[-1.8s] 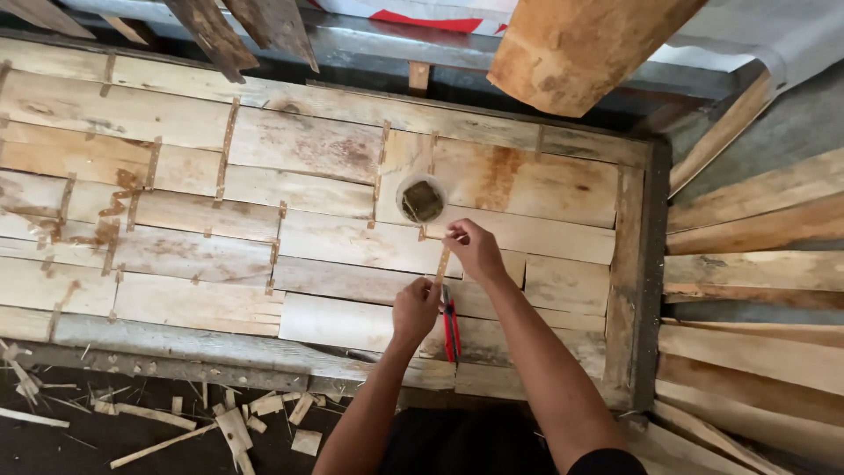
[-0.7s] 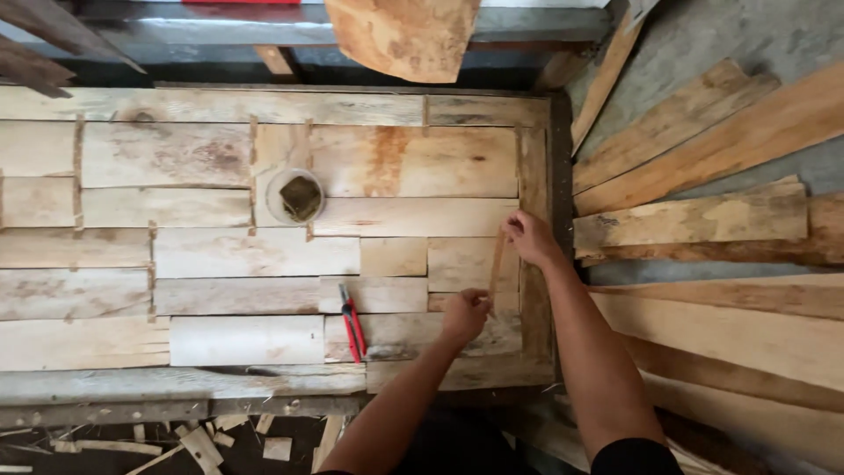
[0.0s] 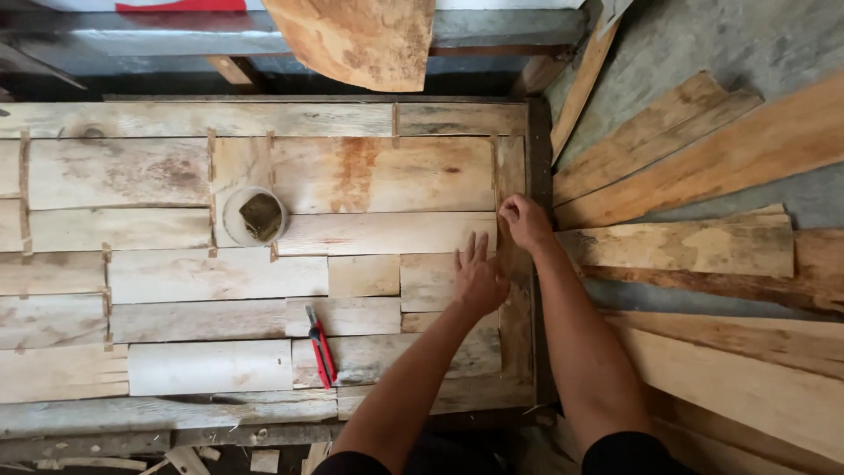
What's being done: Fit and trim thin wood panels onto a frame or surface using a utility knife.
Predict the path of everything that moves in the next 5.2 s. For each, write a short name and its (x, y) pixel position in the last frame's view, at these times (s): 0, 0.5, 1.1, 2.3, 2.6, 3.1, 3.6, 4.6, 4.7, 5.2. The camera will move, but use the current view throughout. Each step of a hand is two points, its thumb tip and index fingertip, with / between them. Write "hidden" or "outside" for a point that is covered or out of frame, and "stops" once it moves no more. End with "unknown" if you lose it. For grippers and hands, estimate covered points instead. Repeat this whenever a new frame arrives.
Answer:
brown paper tape strip: (501, 245) (499, 241) (499, 234) (494, 229) (494, 227) (493, 229) stops
left hand: (501, 273)/(497, 266) (495, 264)/(489, 253) (491, 262)/(481, 258) (487, 258)/(482, 264) (487, 258)/(484, 260) (487, 258)/(482, 263) (488, 258)/(485, 258) (492, 259)/(485, 262) stops
right hand: (502, 209)/(505, 208) (501, 206)/(507, 203) (501, 195)/(508, 195) (491, 189)/(500, 190) (495, 185)/(504, 185) (490, 187)/(506, 189) (491, 201)/(504, 192) (494, 220)/(505, 193) (496, 223)/(505, 195) (500, 220)/(510, 205)

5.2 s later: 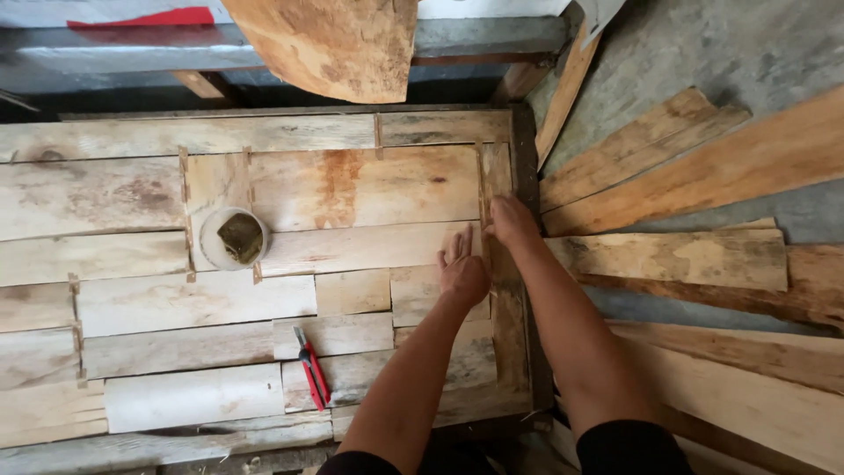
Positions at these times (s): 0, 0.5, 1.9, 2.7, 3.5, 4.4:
left hand: (487, 269)/(480, 275) (486, 269)/(485, 265) (482, 263)/(477, 272) (494, 265)/(485, 271) (527, 291)/(514, 286) (414, 323)/(410, 322)
right hand: (489, 230)/(499, 215) (492, 232)/(496, 214) (477, 202)/(506, 209) (482, 238)/(496, 217) (479, 242)/(493, 213) (495, 286)/(493, 280)

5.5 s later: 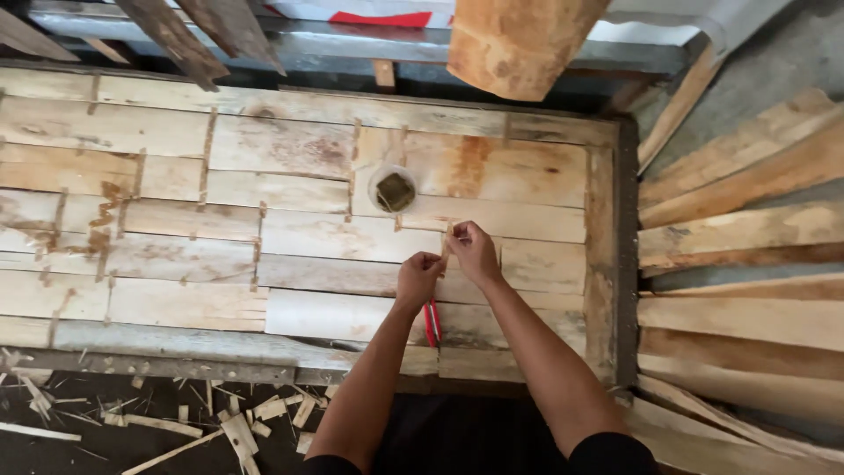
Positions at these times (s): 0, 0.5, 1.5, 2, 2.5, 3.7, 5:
brown paper tape strip: (444, 251) (398, 183) (387, 174) (386, 175) (382, 175) (389, 213) (504, 277)
left hand: (443, 262)/(439, 262) (389, 192)/(387, 192) (380, 182)/(367, 172) (377, 181)/(368, 171) (379, 176)/(368, 179) (396, 223)/(382, 221) (498, 305)/(496, 287)
right hand: (448, 236)/(451, 235) (403, 172)/(411, 167) (382, 184)/(401, 173) (390, 176)/(402, 175) (377, 175)/(403, 173) (369, 177)/(392, 166) (510, 253)/(509, 252)

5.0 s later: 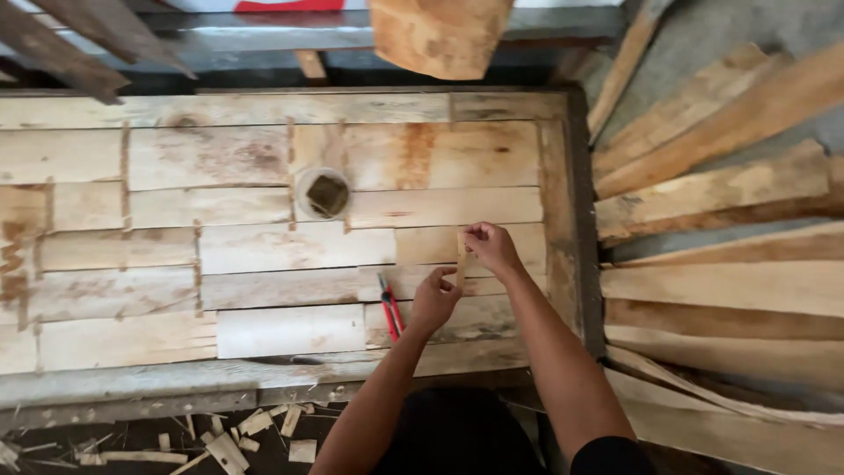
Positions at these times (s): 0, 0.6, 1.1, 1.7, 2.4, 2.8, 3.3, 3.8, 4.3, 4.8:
brown paper tape strip: (460, 260) (555, 251) (554, 234) stops
left hand: (457, 289)/(454, 271) (548, 274)/(536, 269) (553, 254)/(542, 259) (551, 256)/(539, 260) (549, 258)/(539, 259) (549, 258)/(539, 260) (548, 261)/(539, 262) (541, 247)/(540, 218) (537, 247)/(548, 213) (535, 251)/(551, 216)
right hand: (464, 235)/(463, 234) (556, 223)/(557, 225) (554, 204)/(558, 205) (552, 206)/(558, 206) (549, 209)/(557, 209) (546, 210)/(557, 208) (547, 211)/(558, 212) (546, 211)/(558, 209) (546, 208)/(557, 210) (553, 205)/(559, 205)

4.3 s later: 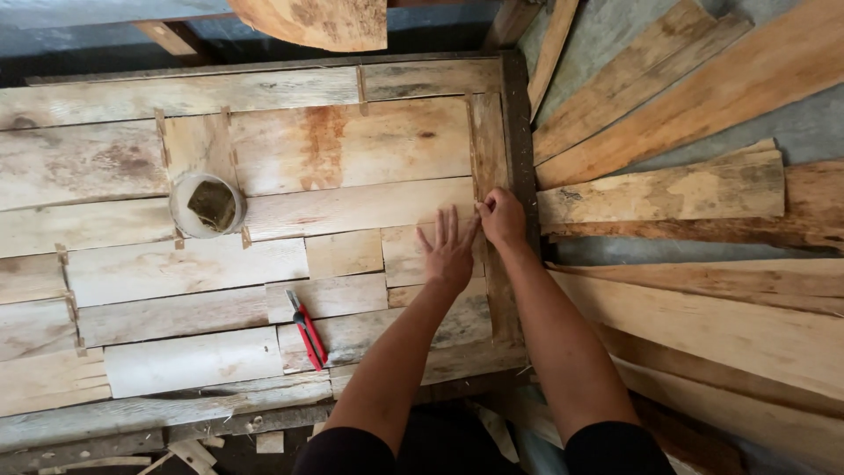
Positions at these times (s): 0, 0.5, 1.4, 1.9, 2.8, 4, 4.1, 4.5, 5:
right hand: (477, 204)/(489, 205) (486, 198)/(493, 197) (479, 203)/(496, 206) (482, 199)/(497, 205) (482, 217)/(499, 208) (491, 206)/(492, 217) (491, 206)/(493, 218) (487, 218)/(488, 221) (489, 255)/(491, 225)

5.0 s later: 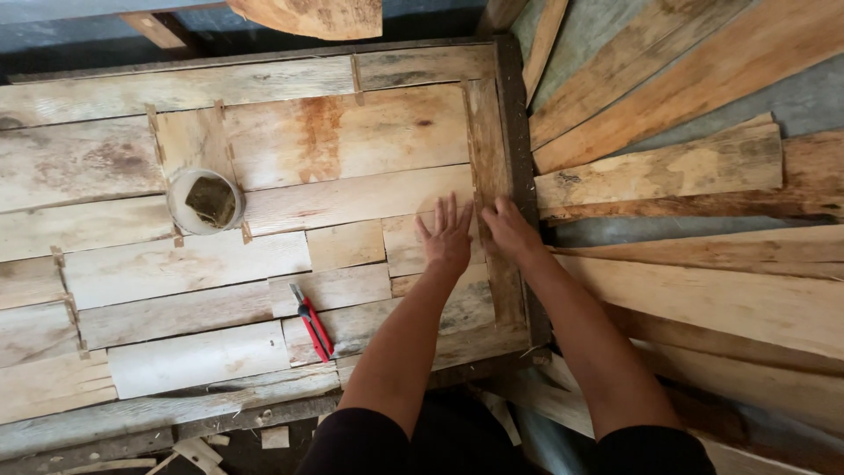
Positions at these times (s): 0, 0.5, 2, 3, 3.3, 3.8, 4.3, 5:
left hand: (468, 238)/(470, 200) (469, 239)/(470, 200) (468, 252)/(468, 213) (463, 283)/(470, 254) (450, 324)/(452, 291) (423, 341)/(426, 310) (406, 350)/(416, 322) (413, 345)/(416, 309)
right hand: (487, 242)/(488, 213) (484, 232)/(491, 209) (486, 200)/(493, 206) (489, 247)/(494, 234) (491, 276)/(498, 266) (488, 302)/(504, 293) (504, 289)/(510, 287) (494, 291)/(501, 297)

